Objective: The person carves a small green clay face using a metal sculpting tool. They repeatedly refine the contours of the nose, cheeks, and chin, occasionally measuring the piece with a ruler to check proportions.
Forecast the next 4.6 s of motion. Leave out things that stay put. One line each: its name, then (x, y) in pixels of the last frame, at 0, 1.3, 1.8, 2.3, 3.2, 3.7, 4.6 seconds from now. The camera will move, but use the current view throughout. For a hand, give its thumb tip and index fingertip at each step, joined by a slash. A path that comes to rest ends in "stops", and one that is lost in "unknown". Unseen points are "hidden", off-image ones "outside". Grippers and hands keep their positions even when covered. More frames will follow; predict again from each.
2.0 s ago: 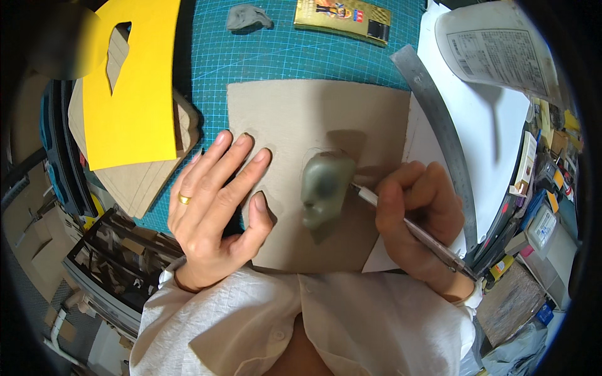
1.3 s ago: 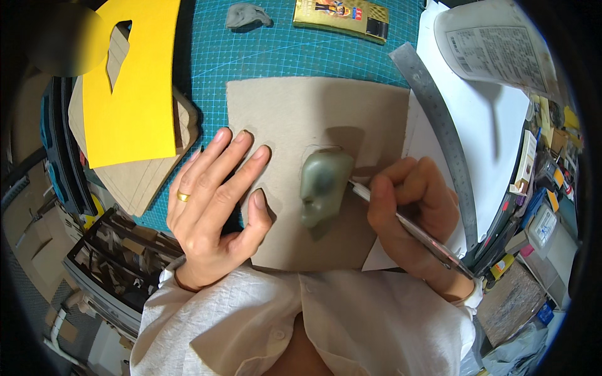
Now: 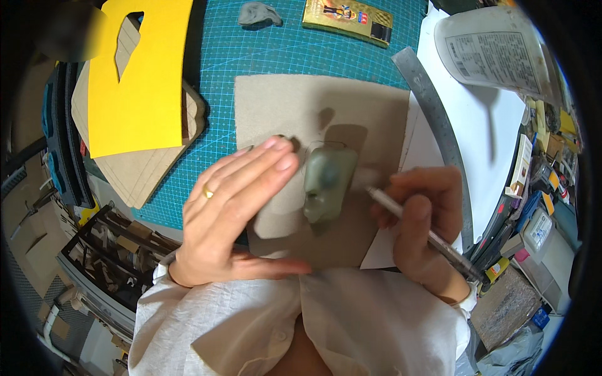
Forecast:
silver pen: (426, 235) (427, 236) (430, 242) (427, 215) (428, 165) (485, 166) (494, 153)
steel ruler: (445, 139) (445, 139) (445, 139) (445, 139) (445, 139) (445, 139) (444, 157)
left hand: (308, 258)/(285, 154) (314, 239)/(318, 144) (314, 236)/(318, 143) (311, 235)/(315, 144) (313, 238)/(314, 143) (316, 229)/(317, 137) (316, 231)/(311, 131)
right hand: (409, 195)/(398, 187) (399, 233)/(410, 203) (404, 208)/(415, 188) (394, 202)/(404, 184) (442, 179)/(436, 137) (489, 176)/(496, 171) (455, 190)/(468, 184)

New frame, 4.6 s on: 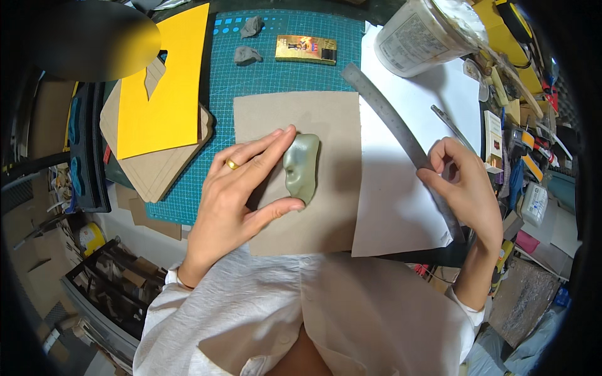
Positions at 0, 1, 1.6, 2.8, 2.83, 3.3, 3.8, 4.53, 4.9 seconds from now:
steel ruler: (413, 149) (410, 192) (412, 186) (418, 187) (418, 187) (417, 187) (423, 189) (416, 193) (411, 199)
right hand: (427, 172)/(438, 164) (439, 195)/(437, 184) (440, 188)/(435, 179) (452, 188)/(445, 176) (452, 188)/(445, 176) (452, 200)/(443, 172) (443, 216)/(428, 166) (441, 221)/(425, 171) (437, 224)/(425, 173)

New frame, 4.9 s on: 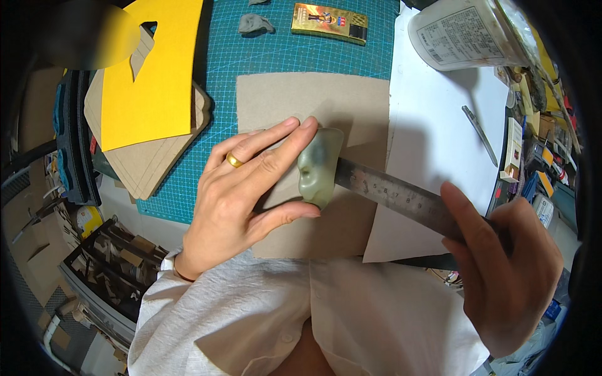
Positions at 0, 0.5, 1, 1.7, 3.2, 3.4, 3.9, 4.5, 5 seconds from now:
steel ruler: (436, 213) (434, 220) (432, 222) (433, 214) hidden (453, 206) (441, 206) (438, 201) (435, 210)
right hand: (458, 243)/(458, 189) (458, 254)/(455, 198) (456, 255)/(458, 205) (461, 245)/(458, 192) unknown

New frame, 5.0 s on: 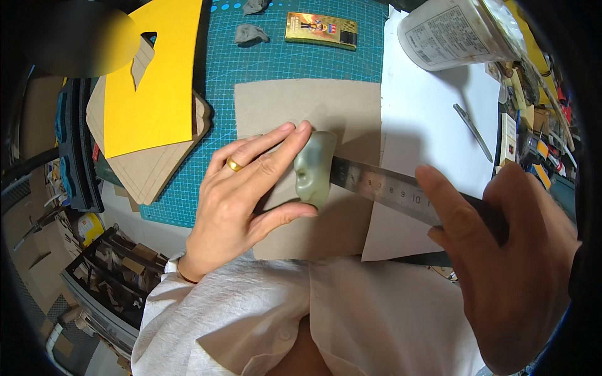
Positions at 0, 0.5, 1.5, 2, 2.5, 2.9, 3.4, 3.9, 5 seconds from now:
steel ruler: (423, 202) (412, 198) (429, 193) (429, 198) (410, 194) (414, 195) (512, 173) (495, 124) (482, 118)
right hand: (450, 228)/(438, 177) (448, 226)/(436, 175) (454, 217)/(439, 169) (451, 222)/(440, 171) (451, 219)/(432, 168) (460, 219)/(439, 168) (523, 210)/(528, 182) (497, 139)/(502, 131) (483, 128)/(490, 116)

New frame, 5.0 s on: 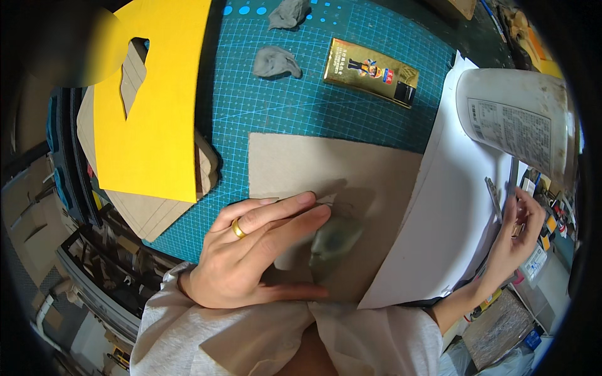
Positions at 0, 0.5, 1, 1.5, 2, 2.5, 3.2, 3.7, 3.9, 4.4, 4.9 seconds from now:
silver pen: (495, 199) (495, 196) (498, 260) (431, 262) (410, 276) (404, 276) stops
left hand: (321, 285)/(313, 211) (320, 295)/(307, 208) (317, 285)/(321, 212) (310, 289)/(313, 209) (308, 289)/(314, 205) (304, 286)/(314, 203) (302, 284)/(317, 202) stops
right hand: (507, 198)/(518, 187) (497, 207)/(503, 196) (529, 236)/(527, 219) (464, 262)/(433, 234) (374, 239)/(396, 258) (366, 238)/(390, 256) stops

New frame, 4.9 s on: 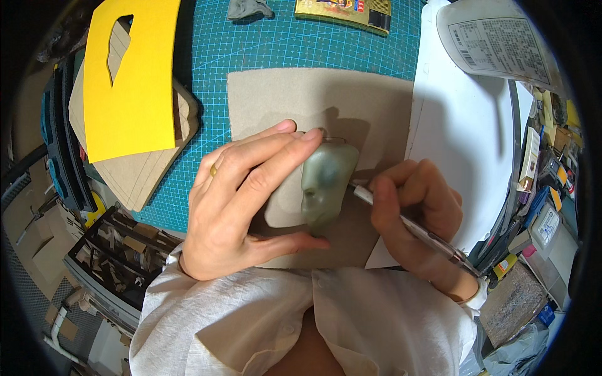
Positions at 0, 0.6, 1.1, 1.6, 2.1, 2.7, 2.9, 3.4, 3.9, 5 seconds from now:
silver pen: (416, 228) (418, 228) (416, 229) (416, 230) (416, 231) (415, 232) (415, 233) (415, 240) (416, 231) (404, 248)
right hand: (368, 184)/(394, 205) (369, 184)/(392, 203) (368, 184)/(393, 205) (370, 185)/(397, 207) (368, 186)/(397, 210) (368, 184)/(396, 210) (369, 185)/(395, 211) (368, 187)/(395, 214) (374, 183)/(400, 211) (363, 207)/(389, 227)

